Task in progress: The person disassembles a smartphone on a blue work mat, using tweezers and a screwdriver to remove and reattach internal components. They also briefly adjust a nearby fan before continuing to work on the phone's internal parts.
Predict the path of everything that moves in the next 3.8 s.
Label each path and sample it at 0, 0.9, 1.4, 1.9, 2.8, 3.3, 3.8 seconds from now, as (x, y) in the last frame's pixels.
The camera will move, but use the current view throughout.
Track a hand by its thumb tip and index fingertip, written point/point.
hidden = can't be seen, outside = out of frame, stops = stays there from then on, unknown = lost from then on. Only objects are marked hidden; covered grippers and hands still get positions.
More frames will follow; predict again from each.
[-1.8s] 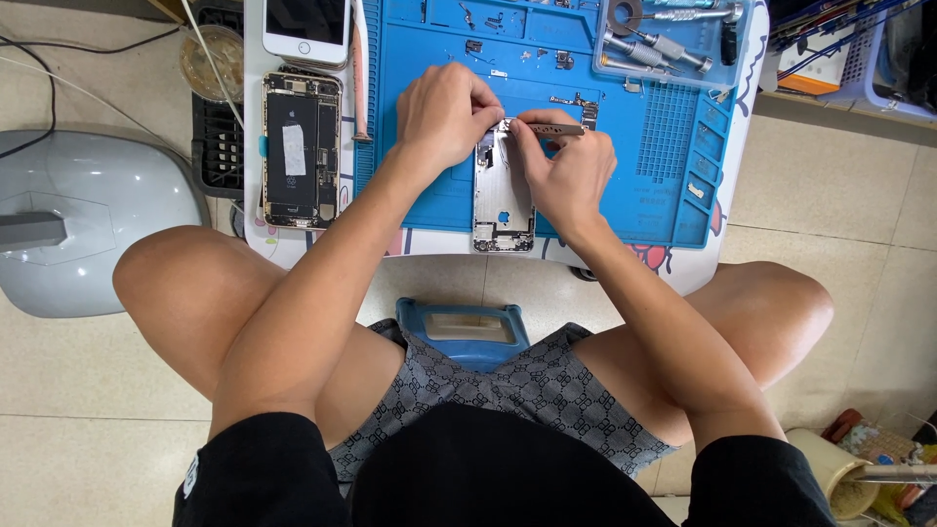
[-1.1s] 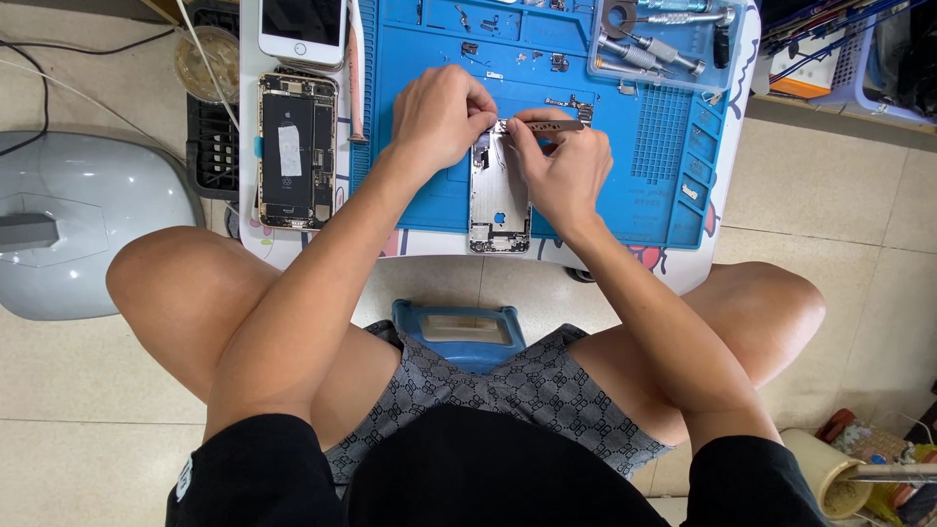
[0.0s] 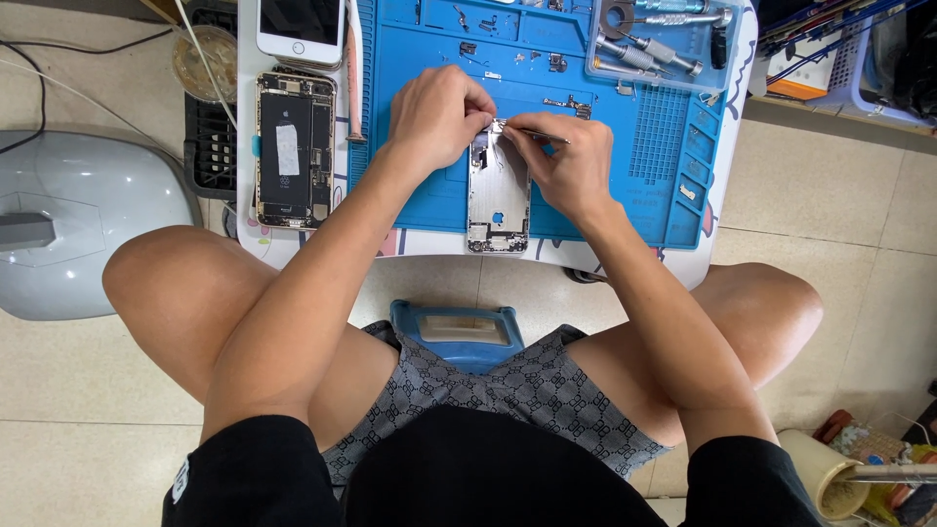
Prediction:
metal tweezers: (536, 135) (545, 120) (537, 133) (548, 102) (663, 120) (662, 168) (644, 152)
left hand: (489, 113)/(492, 121) (498, 109)/(495, 116) (495, 107)/(496, 118) (494, 108)/(493, 122) (490, 113)/(497, 115) (497, 116)/(499, 110) (506, 193)/(493, 135)
right hand: (507, 128)/(506, 125) (512, 117)/(514, 119) (509, 125)/(508, 125) (510, 108)/(512, 117) (629, 111)/(627, 107) (666, 157)/(649, 153) (688, 81)/(690, 66)

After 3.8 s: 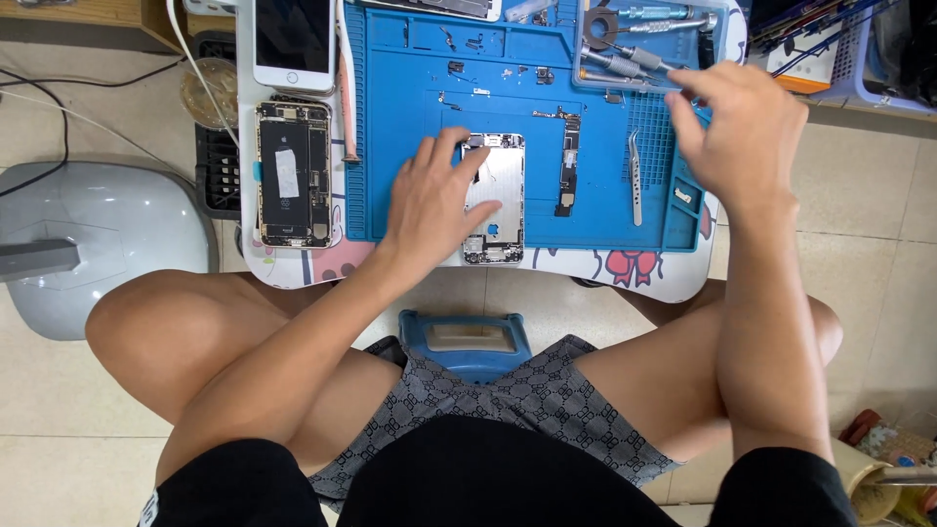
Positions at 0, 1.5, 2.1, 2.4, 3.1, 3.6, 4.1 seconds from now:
silver precision screwdriver: (647, 60) (554, 110) (523, 115) (523, 115) (506, 112) (489, 126) hidden
right hand: (672, 90)/(673, 75) (535, 122)/(552, 112) (503, 126)/(498, 118) (504, 127)/(499, 116) (490, 120)/(499, 83) (504, 116)/(491, 91) (491, 101)/(494, 92)

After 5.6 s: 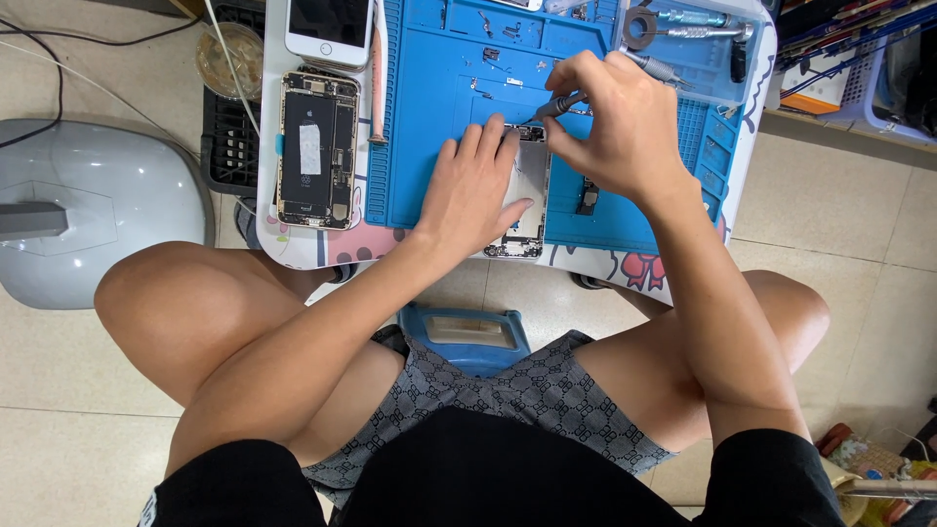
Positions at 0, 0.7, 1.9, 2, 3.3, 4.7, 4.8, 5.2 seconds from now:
silver phone rear housing: (521, 192) (521, 192) (521, 192) (521, 192) (521, 192) (501, 166) (500, 169) (520, 149)
metal tweezers: (665, 169) (665, 169) (665, 169) (665, 169) (740, 154) hidden hidden hidden
silver precision screwdriver: (561, 104) (579, 122) (686, 58) stops
left hand: (532, 202)/(510, 135) (534, 147)/(531, 135) (557, 156)/(548, 147) (557, 153)/(549, 146) (570, 162)/(575, 163) (481, 164)/(488, 154) (485, 160)/(491, 151) (514, 114)/(523, 115)
right hand: (555, 117)/(555, 91) (570, 133)/(580, 110) (684, 60)/(683, 45) (690, 62)/(678, 46) (706, 147)/(718, 139) (451, 227)/(459, 225) (449, 220)/(454, 217) (462, 181)/(469, 183)

